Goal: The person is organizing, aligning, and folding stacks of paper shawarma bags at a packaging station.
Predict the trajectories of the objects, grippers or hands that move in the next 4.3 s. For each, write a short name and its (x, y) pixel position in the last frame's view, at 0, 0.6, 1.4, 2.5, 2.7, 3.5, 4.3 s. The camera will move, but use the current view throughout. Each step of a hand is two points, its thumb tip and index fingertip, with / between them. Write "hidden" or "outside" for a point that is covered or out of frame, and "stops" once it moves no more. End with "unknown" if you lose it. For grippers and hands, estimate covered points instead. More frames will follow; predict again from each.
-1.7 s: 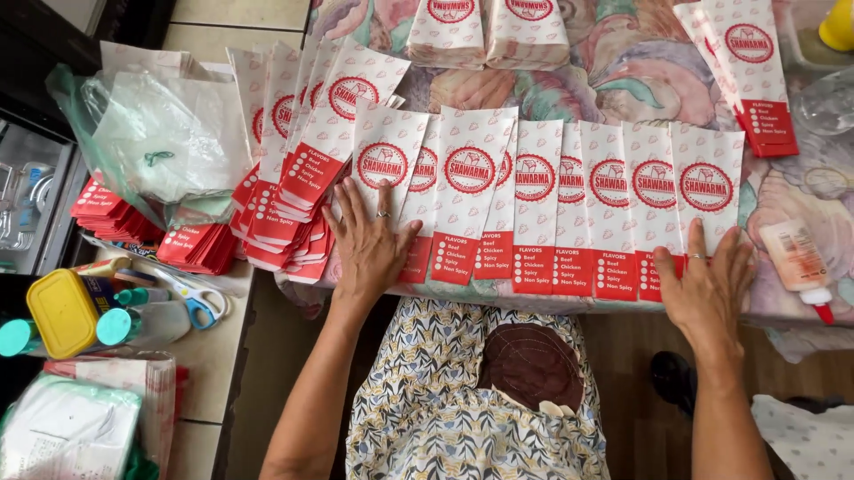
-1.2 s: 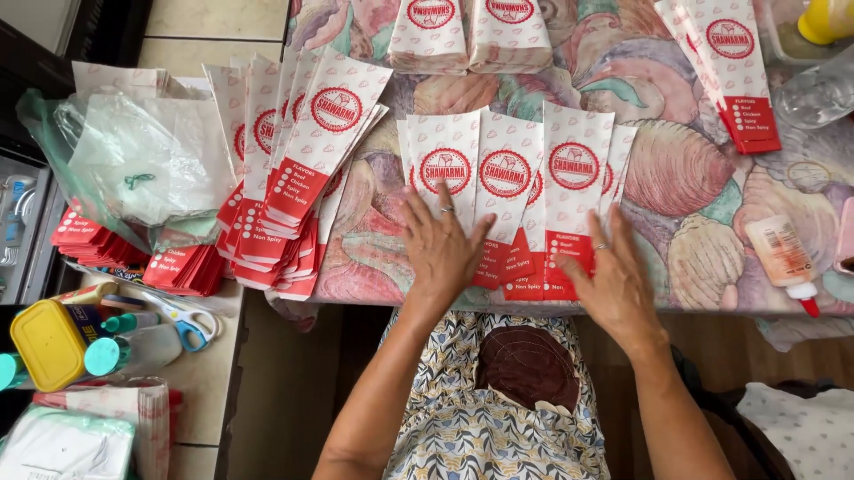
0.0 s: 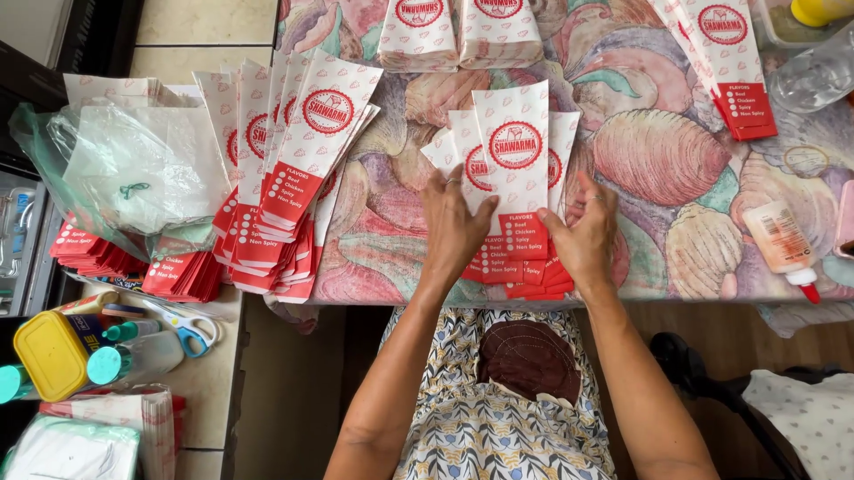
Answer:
stack of red and white shawarma bags: (512, 187) (504, 196) (505, 204) (503, 203) (502, 204) (513, 211) (496, 206)
left hand: (494, 201)/(457, 170) (526, 219)/(480, 181) (521, 241)/(483, 215) (494, 223)/(462, 201) (491, 225)/(460, 204) (497, 227)/(465, 196) (489, 232)/(464, 209)
right hand: (542, 214)/(581, 175) (503, 233)/(539, 183) (512, 225)/(531, 202) (572, 226)/(574, 221) (569, 231)/(561, 225) (611, 245)/(617, 247) (573, 243)/(571, 240)

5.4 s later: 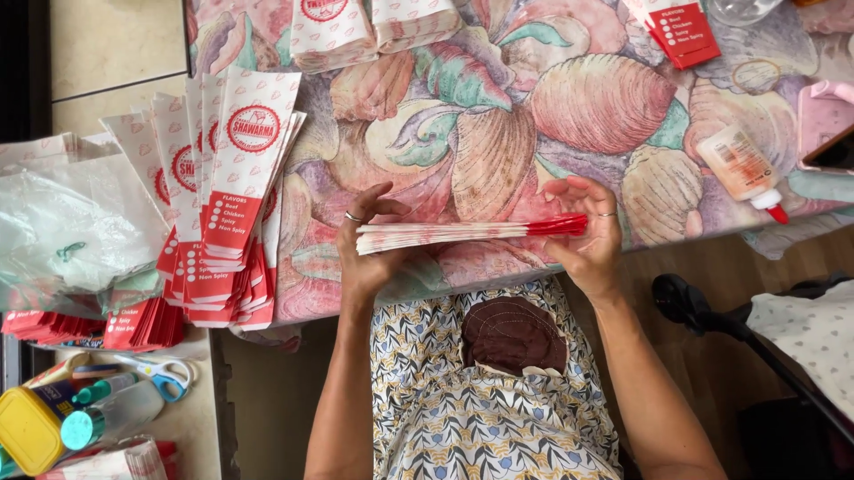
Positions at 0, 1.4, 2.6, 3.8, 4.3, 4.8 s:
right hand: (538, 241)/(573, 179) (586, 219)/(599, 213) (593, 207)/(592, 201) (590, 221)/(582, 208) (594, 224)/(593, 217) (590, 238)/(595, 233)

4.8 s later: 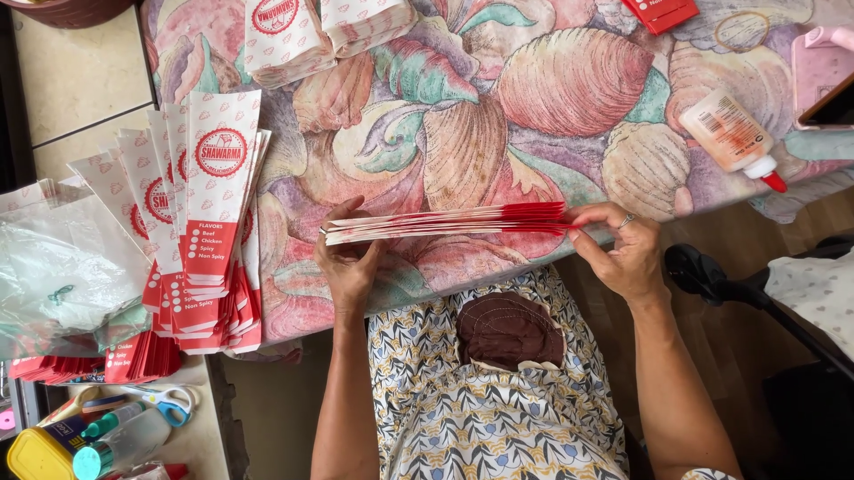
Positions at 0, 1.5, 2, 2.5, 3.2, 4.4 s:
stack of red and white shawarma bags: (447, 223) (447, 217) (445, 219) (449, 228) (449, 241) (507, 411)
left hand: (391, 234)/(358, 201) (395, 233)/(360, 202) (396, 233)/(362, 202) (396, 245)/(367, 209) (383, 247)/(364, 222) (531, 432)/(488, 420)
right hand: (567, 229)/(572, 224) (552, 224)/(569, 217) (529, 235)/(569, 167) (542, 225)/(549, 217) (542, 231)/(544, 222) (531, 404)/(511, 377)

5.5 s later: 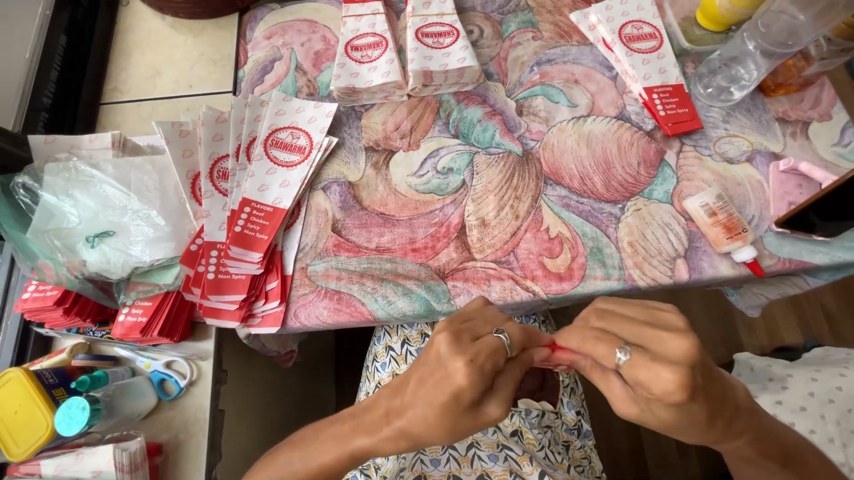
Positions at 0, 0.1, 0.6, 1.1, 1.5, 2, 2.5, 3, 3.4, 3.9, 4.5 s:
stack of red and white shawarma bags: (547, 352) (545, 376) (523, 358) (472, 294) (521, 218) (517, 230) (662, 36) (649, 45) (649, 43) (651, 40) (650, 103)
left hand: (546, 350)/(537, 357) (548, 373)/(540, 379) (547, 360)/(547, 354) (510, 319)/(499, 319) (554, 357)/(552, 354) (524, 344)/(549, 324) (497, 336)/(533, 309) (495, 327)/(531, 305) (490, 325)/(524, 304) (489, 329)/(525, 308) (399, 304)/(393, 311)
right hand: (552, 351)/(563, 348) (556, 383)/(557, 374) (559, 363)/(554, 356) (579, 316)/(514, 357) (557, 282)/(546, 256) (546, 271)/(548, 262) (681, 66)/(697, 52) (645, 71)/(688, 52) (628, 97)/(680, 58) (631, 84)/(682, 48) (551, 220)/(559, 206)

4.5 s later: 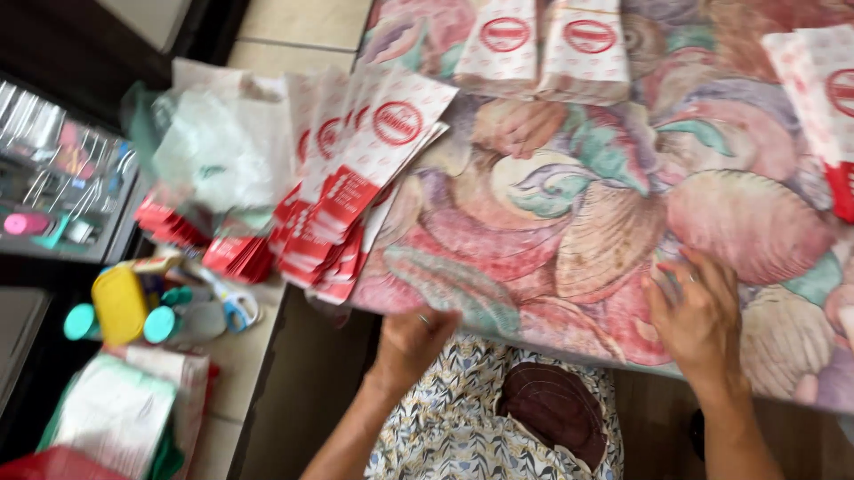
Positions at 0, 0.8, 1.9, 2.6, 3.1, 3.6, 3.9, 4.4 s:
fanned pile of shawarma bags: (334, 180) (347, 208) (369, 202) stops
red and white shawarma bag: (379, 149) (478, 207) (599, 231) (611, 248) (611, 249) (617, 250) (687, 265) (762, 276)
red and white shawarma bag: hidden hidden (518, 214) (518, 214) (518, 214) (518, 214) (530, 220) (647, 248)
left hand: (457, 320)/(449, 324) (476, 276)/(433, 248) (581, 353)/(604, 322) (587, 351)/(584, 342) (584, 341)/(584, 332) (579, 339)/(596, 332) (532, 311)/(536, 266) (599, 331)/(647, 296)
right hand: (649, 279)/(665, 266) (600, 304)/(614, 288) (584, 352)/(593, 327) (604, 353)/(605, 348) (606, 347)/(613, 344) (596, 340)/(598, 318) (659, 354)/(662, 328) (760, 363)/(754, 337)

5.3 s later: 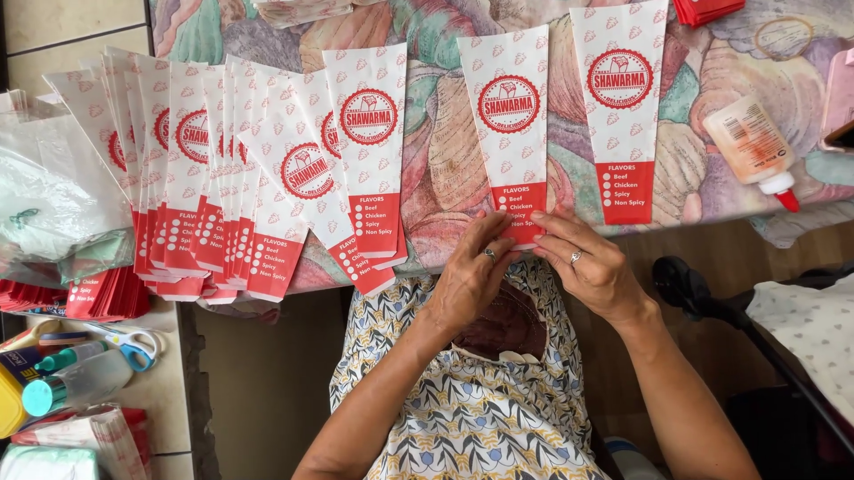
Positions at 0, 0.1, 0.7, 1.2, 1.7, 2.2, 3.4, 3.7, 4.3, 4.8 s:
red and white shawarma bag: (622, 112) (622, 112) (622, 112) (632, 111) (652, 112) (654, 113) (634, 113) stops
red and white shawarma bag: (512, 137) (514, 137) (514, 138) (541, 130) (585, 122) (588, 123) (574, 122) stops
red and white shawarma bag: (371, 149) (371, 149) (371, 149) (371, 149) (371, 149) (371, 149) (479, 143) (464, 141) (475, 148) (477, 147)
left hand: (517, 254)/(514, 242) (518, 251)/(515, 244) (509, 245)/(514, 230) (538, 239)/(556, 198) (580, 233)/(599, 193) (584, 235)/(606, 190) (436, 234)/(449, 217) (437, 269)/(467, 219) (488, 264)/(482, 250) (488, 247)/(483, 248)
right hand: (533, 246)/(532, 240) (533, 243)/(532, 239) (538, 236)/(537, 228) (633, 215)/(639, 190) (656, 212)/(664, 185) (657, 214)/(671, 187) (458, 267)/(450, 241) (469, 277)/(467, 228) (498, 261)/(495, 244) (495, 245)/(499, 247)

